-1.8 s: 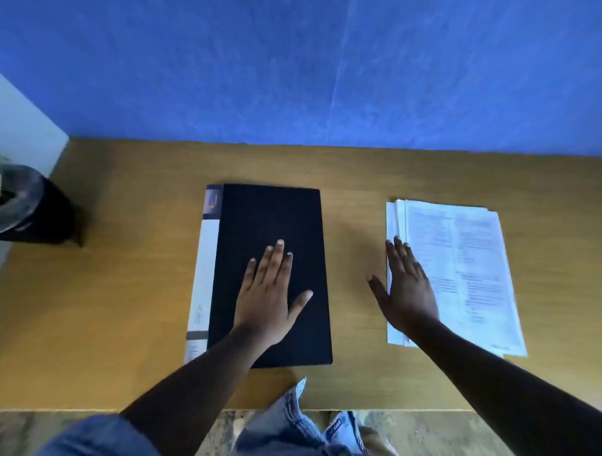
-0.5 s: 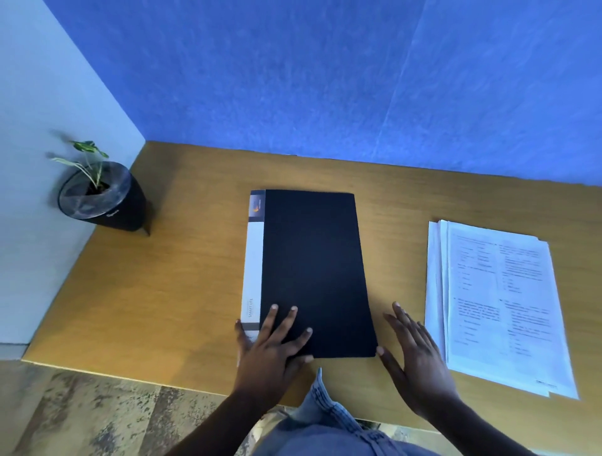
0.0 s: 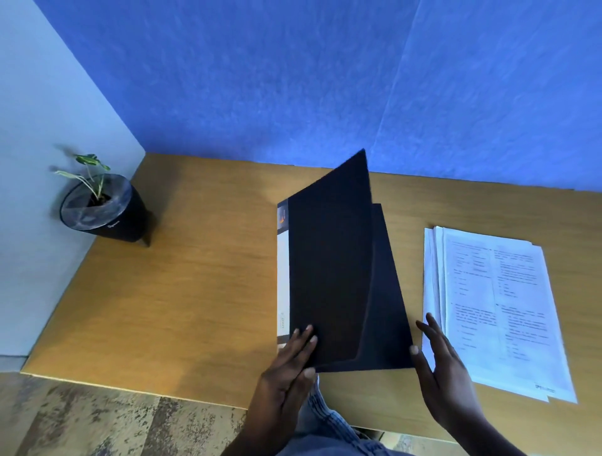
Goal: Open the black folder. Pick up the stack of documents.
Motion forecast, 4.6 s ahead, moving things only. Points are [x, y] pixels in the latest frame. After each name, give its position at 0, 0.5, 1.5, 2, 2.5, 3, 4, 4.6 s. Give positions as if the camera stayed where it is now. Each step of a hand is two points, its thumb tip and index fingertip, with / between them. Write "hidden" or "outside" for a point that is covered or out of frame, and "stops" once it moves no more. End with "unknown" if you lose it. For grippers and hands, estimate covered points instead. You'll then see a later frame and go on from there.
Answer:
black folder: [337, 275] [274, 290] stops
left hand: [313, 363]/[318, 329] [195, 358]/[197, 342] [289, 301]/[287, 294] [299, 306]/[285, 306] [304, 270]/[285, 284] [270, 229]/[287, 247] [457, 305]/[428, 292] [468, 295]/[450, 295]
right hand: [413, 345]/[416, 321] [378, 336]/[383, 310] [369, 348]/[379, 313] [370, 350]/[381, 310] [371, 351]/[380, 310] [368, 350]/[379, 309] [525, 353]/[561, 335] [519, 343]/[551, 329]

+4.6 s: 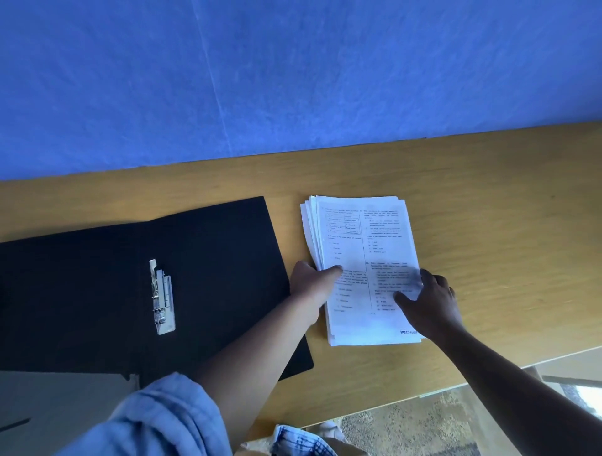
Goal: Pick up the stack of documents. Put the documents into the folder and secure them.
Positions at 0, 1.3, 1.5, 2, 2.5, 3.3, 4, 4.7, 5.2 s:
stack of printed documents: [365, 269] [167, 267] [180, 268] [195, 271] [176, 302] [199, 286] [230, 296] [210, 293] [210, 292]
left hand: [340, 266]/[329, 269] [120, 285]/[128, 267] [147, 316]/[152, 292] [166, 304]/[155, 280] [52, 259]/[113, 239] [165, 297]/[153, 276] [186, 341]/[183, 342] [171, 342]/[165, 349] [172, 342]/[157, 355]
right hand: [395, 296]/[421, 273] [242, 280]/[239, 272] [251, 287]/[248, 276] [239, 273]/[240, 244] [249, 288]/[248, 254] [251, 302]/[247, 281] [274, 284]/[272, 277] [259, 271]/[267, 251] [260, 276]/[273, 244]

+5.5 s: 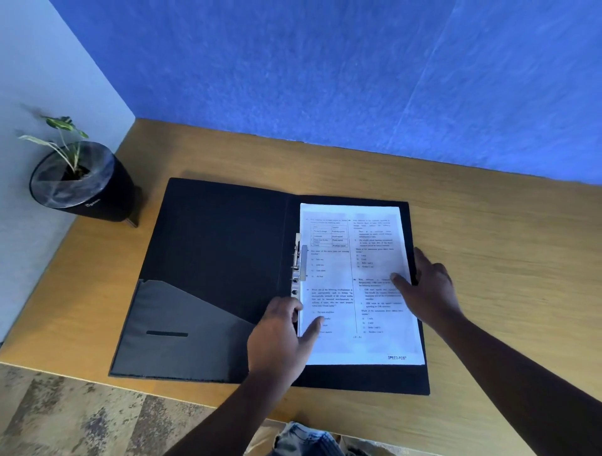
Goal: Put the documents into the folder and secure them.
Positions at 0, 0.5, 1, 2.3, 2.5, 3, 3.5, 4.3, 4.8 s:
left hand: [320, 318]/[303, 310] [404, 375]/[420, 342] [395, 372]/[404, 347] [312, 356]/[327, 319] [318, 361]/[323, 318] [398, 375]/[414, 342] [411, 362]/[411, 343] [297, 229]/[295, 226] [287, 234]/[292, 236]
right hand: [393, 274]/[413, 247] [403, 219]/[384, 198] [402, 224]/[393, 200] [339, 211]/[315, 192] [338, 210]/[313, 191] [406, 212]/[387, 198] [412, 219]/[406, 208] [411, 280]/[405, 275] [405, 286]/[404, 276]

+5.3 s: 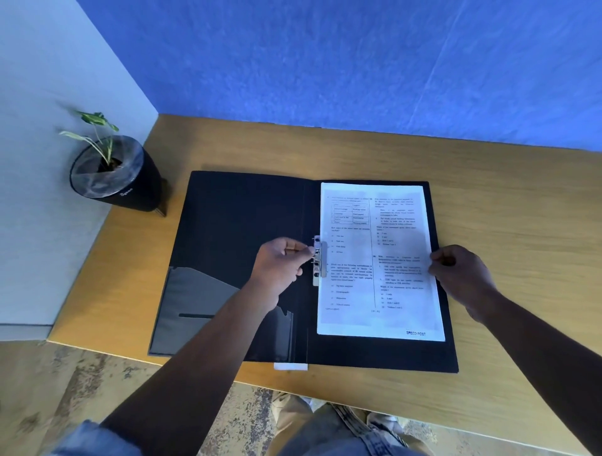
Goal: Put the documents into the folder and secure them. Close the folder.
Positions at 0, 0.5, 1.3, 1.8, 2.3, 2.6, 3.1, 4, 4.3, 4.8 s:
black folder: [305, 268] [305, 268] [305, 268] [304, 269] [304, 270] [361, 266] [378, 274] [375, 272] [394, 266] [329, 216]
left hand: [313, 249]/[307, 252] [325, 275]/[286, 284] [188, 272]/[169, 270] unknown
right hand: [430, 266]/[428, 256] [430, 268]/[428, 256] [422, 315]/[418, 307] [399, 315]/[395, 309] [418, 327]/[413, 323] [433, 320]/[430, 314] [474, 346]/[471, 315] [446, 348]/[444, 320] [485, 292]/[470, 285] [402, 216]/[390, 210]

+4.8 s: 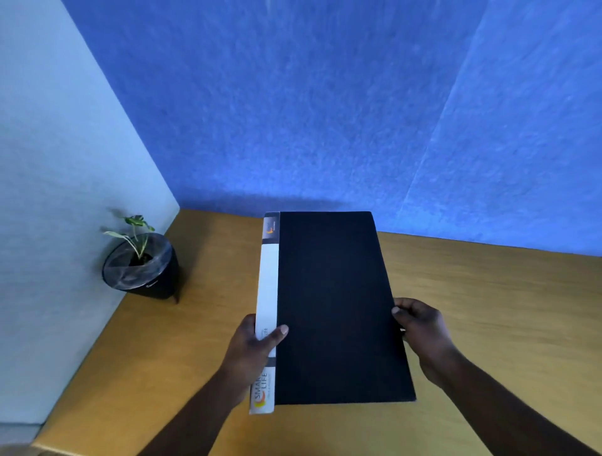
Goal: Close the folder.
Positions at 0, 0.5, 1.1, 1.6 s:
black folder: [329, 305] [291, 303] [290, 299] [280, 291]
left hand: [287, 325]/[276, 323] [253, 317]/[244, 316] [263, 342]/[246, 317] [252, 333]/[236, 306]
right hand: [396, 310]/[385, 305] [343, 313]/[339, 307] [319, 354]/[338, 319] [307, 343]/[327, 309]

